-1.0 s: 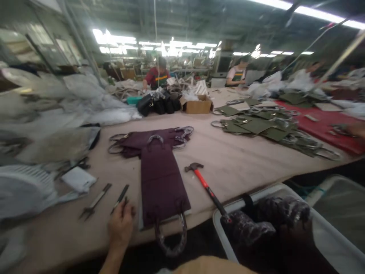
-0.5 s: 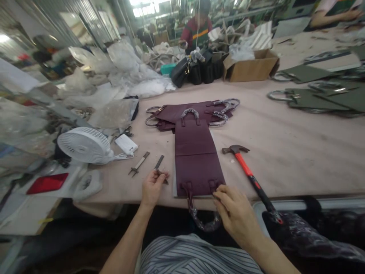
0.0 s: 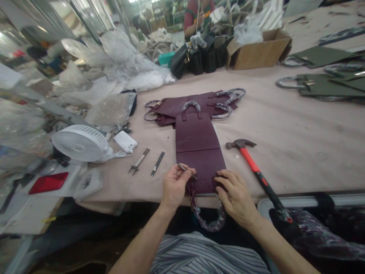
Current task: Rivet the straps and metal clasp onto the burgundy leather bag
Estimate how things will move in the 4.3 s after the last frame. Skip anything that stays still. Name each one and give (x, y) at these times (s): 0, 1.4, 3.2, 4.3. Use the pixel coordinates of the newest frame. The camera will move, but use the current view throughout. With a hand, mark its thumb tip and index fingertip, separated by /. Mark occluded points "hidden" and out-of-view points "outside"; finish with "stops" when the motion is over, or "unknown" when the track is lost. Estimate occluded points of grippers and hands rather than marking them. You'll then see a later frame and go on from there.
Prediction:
thin metal hole punch: (186, 170) (197, 176) (205, 176) (167, 158)
left hand: (190, 169)/(187, 168) (200, 176)/(203, 178) (205, 180)/(209, 182) (171, 157)/(173, 161)

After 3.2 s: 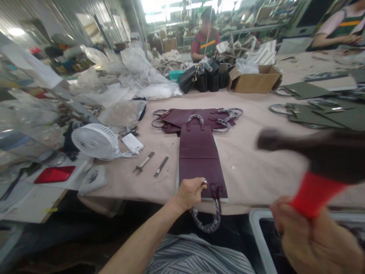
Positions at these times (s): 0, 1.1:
thin metal hole punch: (204, 183) (171, 163)
left hand: (204, 187)/(207, 188) (176, 163)/(177, 167)

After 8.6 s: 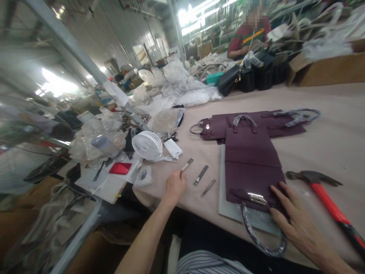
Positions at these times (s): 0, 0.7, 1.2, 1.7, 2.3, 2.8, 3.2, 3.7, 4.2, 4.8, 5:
wide two-pronged metal punch: (185, 167) (186, 166) (207, 176) (217, 188) (214, 188) (215, 187) (220, 190) (221, 185) (228, 190) (225, 187) (228, 188)
left hand: (183, 174)/(183, 173) (184, 173)/(182, 172) (218, 182)/(214, 177) (227, 192)/(226, 187) (225, 192)/(226, 186) (226, 192)/(226, 186) (230, 193)/(231, 188) (230, 190)/(232, 187) (234, 193)/(238, 191) stops
right hand: (273, 206)/(271, 188) (270, 202)/(274, 186) (249, 204)/(242, 192) (254, 208)/(240, 194) (250, 211)/(233, 200) (253, 212)/(233, 199) (247, 217)/(233, 200) (247, 218)/(233, 199) stops

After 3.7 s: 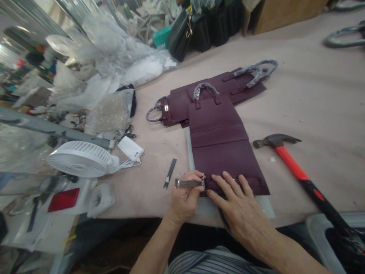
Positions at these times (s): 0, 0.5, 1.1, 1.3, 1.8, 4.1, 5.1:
red and black claw hammer: (297, 171) (297, 171) (297, 171) (297, 171) (297, 171) (321, 175) (311, 183)
wide two-pronged metal punch: (189, 183) (198, 189) (194, 186) (197, 185) (191, 197) (209, 179) (195, 176)
left hand: (201, 185)/(202, 182) (205, 189)/(209, 186) (204, 188)/(206, 185) (207, 188)/(209, 185) (202, 192)/(205, 190) (208, 185)/(213, 182) (213, 179)/(211, 174)
right hand: (224, 205)/(207, 191) (221, 205)/(206, 190) (221, 204)/(207, 189) (221, 205)/(207, 190) (264, 196)/(252, 185) (324, 171)/(327, 192) (256, 189)/(259, 178)

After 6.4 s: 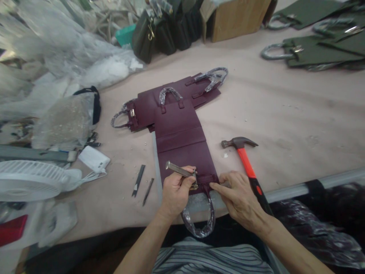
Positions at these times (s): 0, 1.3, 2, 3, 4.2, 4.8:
red and black claw hammer: (250, 171) (250, 171) (250, 171) (250, 173) (304, 225) (254, 167)
wide two-pronged metal punch: (181, 171) (193, 169) (199, 171) (210, 183) stops
left hand: (192, 175)/(194, 172) (202, 175)/(203, 171) (203, 176)/(207, 172) (210, 180)/(212, 177) (211, 180)/(213, 181) (212, 181)/(215, 176)
right hand: (223, 189)/(210, 184) (223, 188)/(209, 185) (221, 188)/(209, 185) (253, 182)/(253, 175) (310, 242)/(314, 243) (218, 182)/(214, 170)

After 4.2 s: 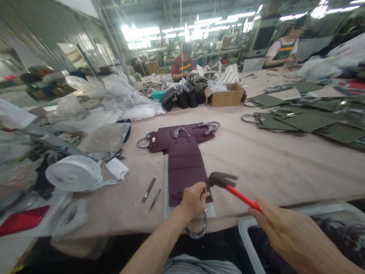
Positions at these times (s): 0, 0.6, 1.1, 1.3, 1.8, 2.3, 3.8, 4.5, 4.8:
red and black claw hammer: (251, 203) (236, 187) stops
wide two-pronged metal punch: (205, 188) (205, 186) (154, 180) (140, 178) (131, 186) stops
right hand: (249, 206)/(258, 216) (210, 193)/(208, 184) (207, 193)/(203, 188) (205, 192)/(199, 190) (205, 193)/(195, 192) (207, 196)/(202, 199) (204, 201)/(196, 193) (207, 198)/(195, 189) (195, 204)/(187, 199)

